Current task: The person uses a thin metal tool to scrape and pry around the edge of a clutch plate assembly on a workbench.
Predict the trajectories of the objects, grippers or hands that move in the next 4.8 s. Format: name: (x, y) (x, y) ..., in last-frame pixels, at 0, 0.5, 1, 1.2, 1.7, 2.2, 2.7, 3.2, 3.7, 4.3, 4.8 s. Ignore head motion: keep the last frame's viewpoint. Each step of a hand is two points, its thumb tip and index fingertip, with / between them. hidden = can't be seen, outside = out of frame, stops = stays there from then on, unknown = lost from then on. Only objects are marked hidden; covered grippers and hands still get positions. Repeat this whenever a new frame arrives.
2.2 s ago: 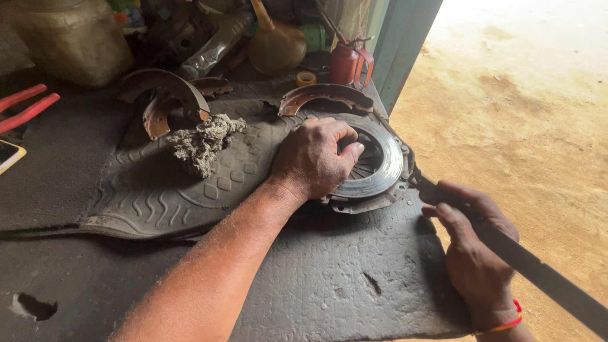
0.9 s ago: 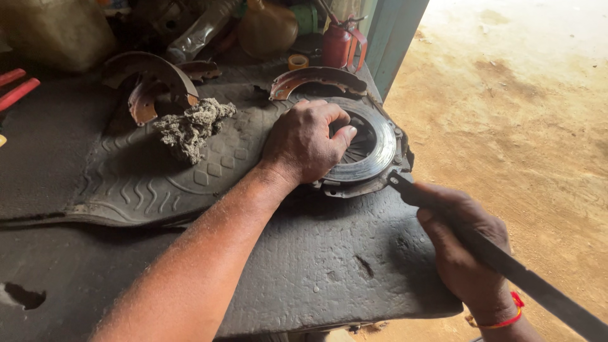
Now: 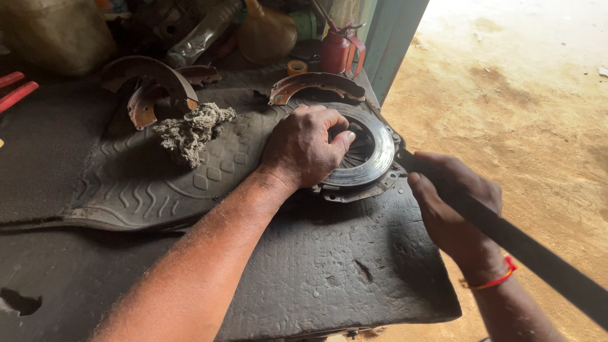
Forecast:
long thin hacksaw blade: (508, 237) (513, 193) (510, 152) (511, 147) (500, 149) (505, 143) (514, 159) (520, 229) (513, 265) (514, 255) (530, 216)
right hand: (413, 176)/(416, 160) (409, 171)/(404, 165) (414, 162)/(401, 159) (413, 160)/(404, 162) (414, 157)/(401, 159) (404, 137)/(424, 164) (442, 136)/(433, 139) (430, 193)/(429, 173) (423, 210)/(423, 191) (428, 201)/(427, 180) (434, 163)/(437, 148)

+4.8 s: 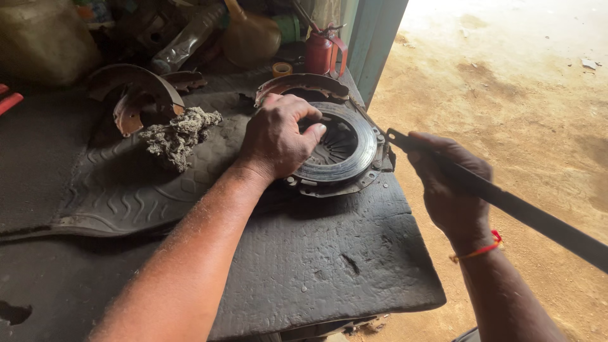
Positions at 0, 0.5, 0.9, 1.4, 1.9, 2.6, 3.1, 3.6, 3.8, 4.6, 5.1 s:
long thin hacksaw blade: (502, 199) (500, 213) (498, 221) (499, 220) (494, 224) (497, 187) (484, 208) (489, 176) (484, 205) (484, 169) (494, 189)
left hand: (321, 127)/(315, 120) (315, 121)/(305, 114) (313, 120)/(304, 113) (313, 119)/(305, 113) (312, 119)/(305, 112) (312, 119)/(304, 115) (311, 118)/(303, 113) (308, 117)/(301, 112) (307, 119)/(300, 114) (315, 114)/(306, 109) (308, 116)/(300, 111)
right hand: (411, 153)/(413, 138) (408, 161)/(407, 147) (405, 172)/(403, 157) (407, 165)/(406, 155) (405, 166)/(401, 161) (391, 152)/(395, 153) (397, 164)/(400, 168) (391, 147)/(395, 155) (389, 162)/(393, 170) (398, 143)/(403, 154) (393, 159)/(399, 169)

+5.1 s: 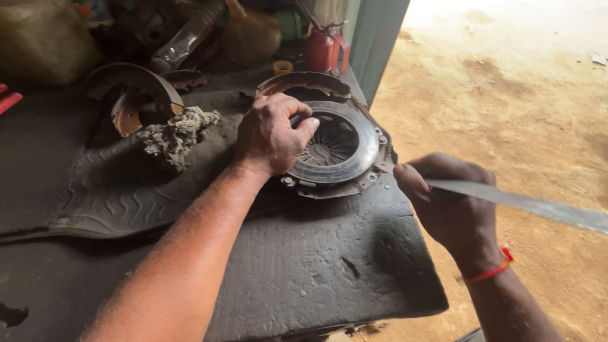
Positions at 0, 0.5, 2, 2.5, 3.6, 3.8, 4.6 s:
long thin hacksaw blade: (507, 199) (507, 176) (456, 63) (453, 68) (502, 140) (501, 128) (509, 114)
right hand: (401, 166)/(407, 176) (396, 152)/(408, 163) (401, 121)/(404, 116) (397, 130)/(397, 126) (417, 144)/(423, 142) (419, 142)/(429, 136) (414, 144)/(416, 142)

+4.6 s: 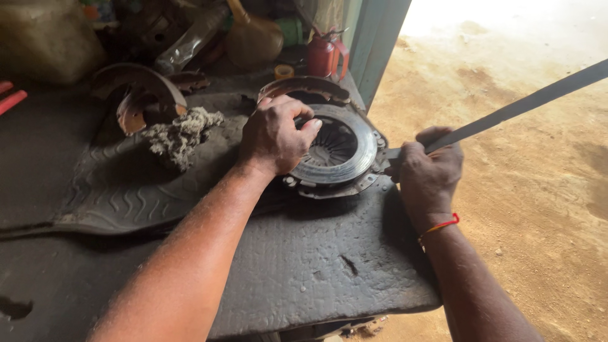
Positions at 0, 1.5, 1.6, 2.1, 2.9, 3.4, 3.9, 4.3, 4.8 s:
long thin hacksaw blade: (498, 116) (500, 115) (505, 110) (506, 118) (499, 183) (474, 188) (455, 193) (463, 218) (447, 204)
right hand: (410, 145)/(412, 142) (411, 143)/(417, 138) (400, 146)/(400, 141) (397, 145)/(401, 137) (422, 167)/(426, 161) (405, 176)/(402, 170) (390, 175)/(387, 166) (401, 196)/(392, 197) (388, 184)/(391, 177)

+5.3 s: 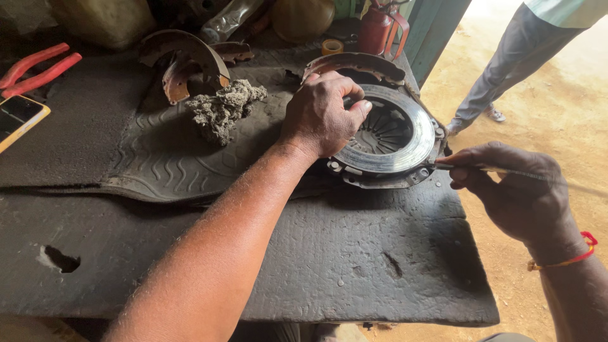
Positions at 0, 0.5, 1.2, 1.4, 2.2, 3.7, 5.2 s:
round metal clutch pressure plate: (380, 134) (380, 134) (380, 134) (380, 134) (382, 138) (296, 128) (289, 137)
long thin hacksaw blade: (528, 175) (493, 173) (444, 63) (431, 64) (434, 73) (409, 44) (438, 26)
left hand: (366, 106)/(357, 99) (371, 102)/(361, 93) (373, 105)/(362, 96) (371, 99)/(361, 91) (352, 120)/(337, 98) (255, 102)/(263, 77) (330, 100)/(293, 63)
right hand: (460, 172)/(452, 161) (460, 185)/(458, 175) (461, 70)/(432, 67) (435, 75)/(413, 84) (439, 75)/(420, 75) (354, 49)/(342, 43) (359, 40)/(352, 38)

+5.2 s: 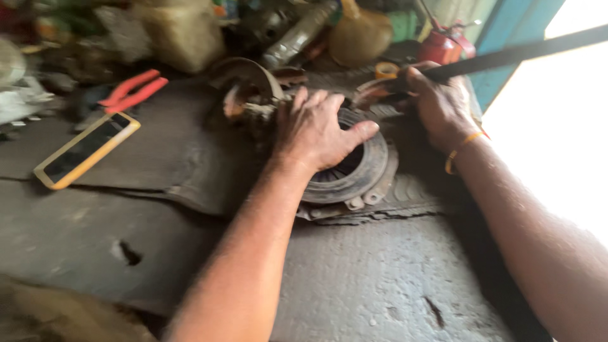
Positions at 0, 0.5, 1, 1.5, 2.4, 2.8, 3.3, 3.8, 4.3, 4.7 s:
long thin hacksaw blade: (499, 59) (504, 78) (477, 80) (485, 79) (471, 78) (478, 76) (475, 79) (468, 81) (467, 84) (459, 82)
left hand: (375, 129)/(343, 92) (378, 132)/(346, 104) stops
right hand: (410, 71)/(404, 69) (439, 113)/(437, 111) (413, 135)/(411, 132) (409, 137)/(411, 133) (403, 130)/(406, 119) (418, 122)/(413, 122) (418, 123)/(413, 122) (412, 125)/(409, 126) (413, 125)/(410, 125) (405, 129)/(406, 130)

